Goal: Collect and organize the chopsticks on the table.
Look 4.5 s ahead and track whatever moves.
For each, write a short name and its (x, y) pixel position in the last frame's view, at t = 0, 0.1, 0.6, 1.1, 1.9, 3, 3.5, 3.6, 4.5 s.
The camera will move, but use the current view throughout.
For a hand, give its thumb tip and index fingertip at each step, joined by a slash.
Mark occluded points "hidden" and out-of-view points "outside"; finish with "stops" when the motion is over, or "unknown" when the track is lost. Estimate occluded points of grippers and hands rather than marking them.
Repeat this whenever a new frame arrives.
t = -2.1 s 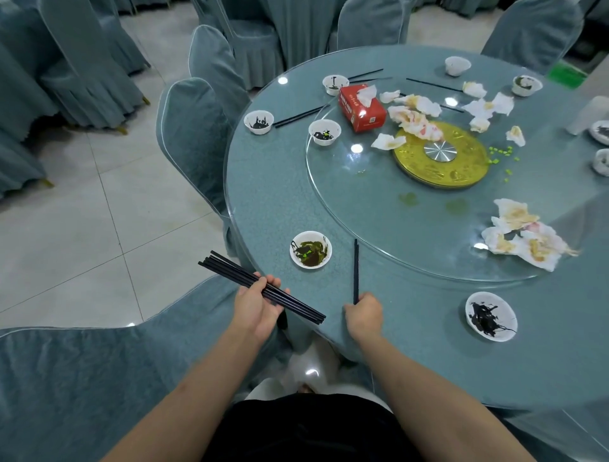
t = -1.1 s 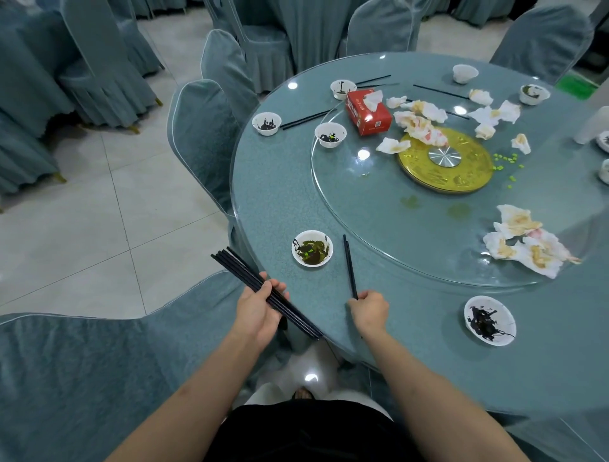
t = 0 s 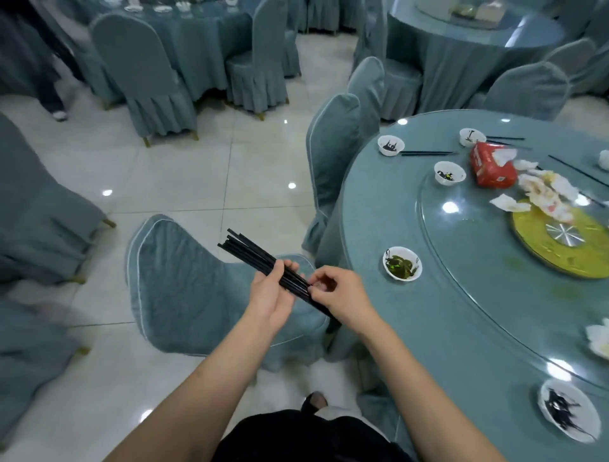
bundle of black chopsticks: (278, 274) (253, 279) (92, 358) outside outside (109, 80) (178, 56) (192, 53) (301, 42)
pair of black chopsticks: (284, 270) (262, 275) hidden hidden hidden hidden hidden hidden hidden
left hand: (283, 264)/(283, 264) (259, 269)/(259, 268) (96, 342)/(81, 345) outside outside (110, 73)/(106, 67) (178, 48)/(178, 45) (194, 47)/(193, 42) (305, 38)/(305, 33)
right hand: (311, 292)/(309, 287) (290, 296)/(288, 291) (177, 322)/(170, 326) (26, 340)/(26, 341) outside (140, 88)/(142, 89) (206, 66)/(208, 68) (220, 63)/(222, 64) (314, 54)/(315, 54)

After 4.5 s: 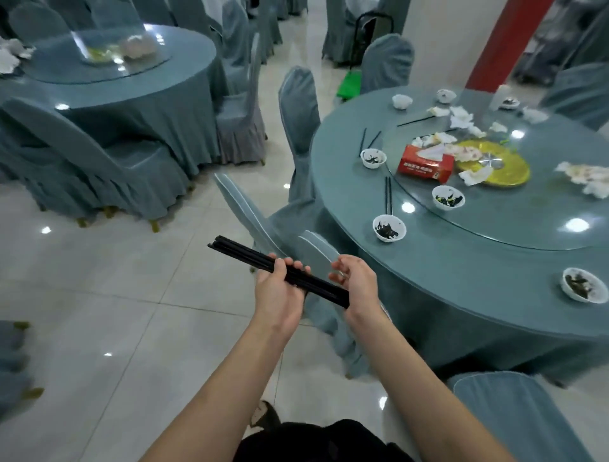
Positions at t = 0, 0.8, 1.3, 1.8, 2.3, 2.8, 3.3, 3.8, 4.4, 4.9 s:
bundle of black chopsticks: (280, 271) (297, 180) (331, 169) (333, 173) (325, 170) (301, 165) (242, 151) (184, 133) (157, 100) (178, 77)
pair of black chopsticks: (388, 195) (388, 195) (389, 191) (389, 204) (377, 199) (350, 184) (267, 155) (204, 147) hidden hidden
left hand: (283, 261)/(280, 258) (300, 173)/(300, 168) (334, 165)/(334, 162) (336, 170)/(336, 165) (327, 166)/(327, 162) (304, 161)/(305, 158) (243, 139)/(245, 144) (189, 126)/(188, 127) (161, 99)/(159, 96) (182, 75)/(180, 72)
right hand: (340, 261)/(337, 259) (338, 187)/(337, 184) (384, 190)/(381, 192) (390, 207)/(388, 206) (382, 202)/(381, 201) (348, 175)/(350, 177) (255, 143)/(258, 139) (193, 137)/(190, 133) (184, 96)/(180, 94) (206, 73)/(202, 70)

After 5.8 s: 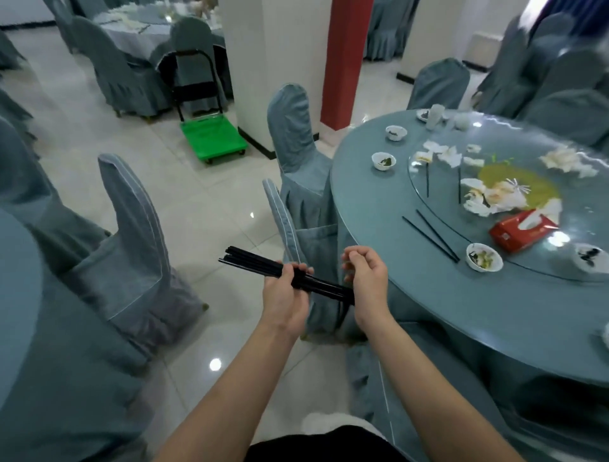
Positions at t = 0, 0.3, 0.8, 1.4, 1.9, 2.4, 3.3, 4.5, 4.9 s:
bundle of black chopsticks: (288, 277) (315, 255) (359, 213) (380, 202) (375, 198) (375, 204) (369, 190) (367, 169) (384, 161)
pair of black chopsticks: (434, 237) (434, 237) (434, 237) (434, 238) (427, 239) (425, 241) (381, 185) hidden hidden
left hand: (291, 265)/(288, 263) (317, 246)/(315, 244) (361, 210)/(359, 205) (382, 199)/(381, 195) (378, 196)/(377, 191) (377, 200)/(376, 196) (371, 177)/(371, 183) (370, 167)/(369, 162) (387, 161)/(387, 158)
right hand: (351, 256)/(344, 254) (376, 240)/(369, 238) (412, 222)/(408, 218) (432, 247)/(441, 239) (438, 251)/(436, 246) (433, 251)/(436, 255) (390, 193)/(391, 195) (402, 178)/(397, 169) (415, 168)/(413, 165)

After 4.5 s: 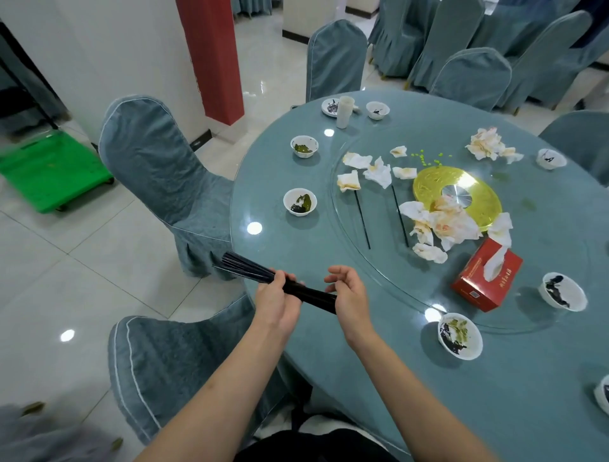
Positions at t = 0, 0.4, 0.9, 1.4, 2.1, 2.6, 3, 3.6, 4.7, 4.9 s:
bundle of black chopsticks: (282, 283) (304, 247) (325, 234) (329, 237) (324, 244) (318, 246) (314, 250) (316, 256) (290, 286) (260, 304)
single black chopstick: (400, 215) (400, 215) (399, 207) (397, 216) (366, 208) (363, 215) (364, 219) (367, 239) (335, 250) (293, 264)
single black chopstick: (363, 218) (363, 218) (363, 218) (363, 218) (363, 218) (360, 217) (362, 219) (366, 240) (331, 250) (290, 268)
left hand: (285, 275)/(281, 272) (308, 244)/(307, 240) (327, 230)/(325, 225) (331, 231)/(329, 227) (325, 238)/(323, 234) (319, 240)/(317, 235) (314, 243)/(313, 239) (318, 247)/(315, 243) (291, 277)/(287, 271) (256, 288)/(256, 289)
right hand: (339, 286)/(328, 273) (351, 247)/(347, 243) (401, 230)/(397, 226) (405, 233)/(405, 232) (371, 230)/(374, 230) (374, 236)/(374, 233) (370, 236)/(374, 234) (378, 258)/(381, 256) (344, 269)/(347, 269) (306, 293)/(305, 290)

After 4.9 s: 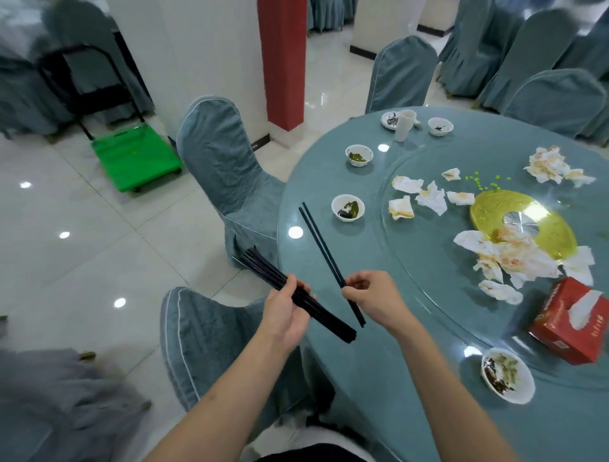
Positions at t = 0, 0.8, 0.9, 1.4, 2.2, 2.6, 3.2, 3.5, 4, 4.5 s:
bundle of black chopsticks: (298, 295) (71, 367) (56, 364) (26, 282) (94, 150) (75, 100) (109, 63) (137, 46) (198, 36) (241, 17)
left hand: (296, 279)/(296, 280) (85, 347)/(73, 357) (68, 347)/(61, 357) (44, 268)/(34, 268) (106, 147)/(96, 142) (83, 95)/(74, 90) (116, 57)/(110, 54) (144, 43)/(137, 39) (202, 34)/(200, 30) (244, 13)/(244, 11)
right hand: (344, 293)/(343, 290) (98, 392)/(80, 395) (75, 386)/(63, 385) (86, 254)/(76, 256) (138, 147)/(132, 144) (122, 105)/(118, 104) (151, 71)/(146, 67) (174, 55)/(170, 52) (222, 48)/(220, 45) (252, 32)/(252, 28)

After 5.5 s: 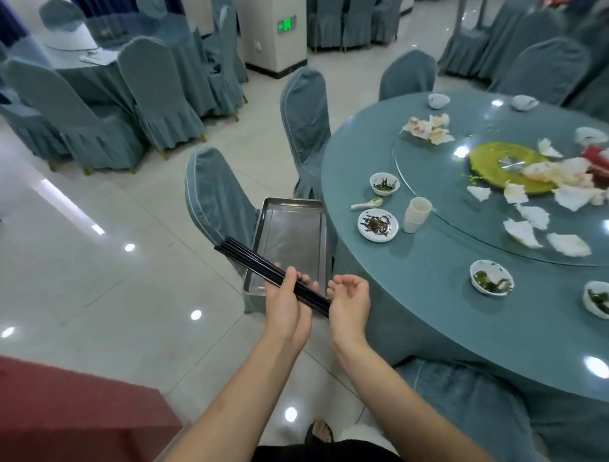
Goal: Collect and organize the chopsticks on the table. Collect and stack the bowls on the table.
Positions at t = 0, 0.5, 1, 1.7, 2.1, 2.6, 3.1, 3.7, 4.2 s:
bundle of black chopsticks: (276, 277) (346, 214) (379, 204) (433, 216) (433, 226) (416, 242) (412, 247) (418, 242) (414, 244)
left hand: (295, 271)/(286, 266) (359, 221)/(355, 210) (386, 214)/(387, 205) (412, 238)/(412, 231) (416, 243)/(417, 235) (393, 263)/(392, 251) (400, 264)/(393, 248) (405, 263)/(399, 245) (438, 261)/(442, 261)
right hand: (343, 289)/(340, 281) (383, 244)/(384, 241) (426, 220)/(427, 217) (439, 204)/(436, 211) (441, 224)/(442, 220) (428, 234)/(430, 233) (427, 247)/(434, 248) (441, 252)/(443, 250) (507, 291)/(510, 292)

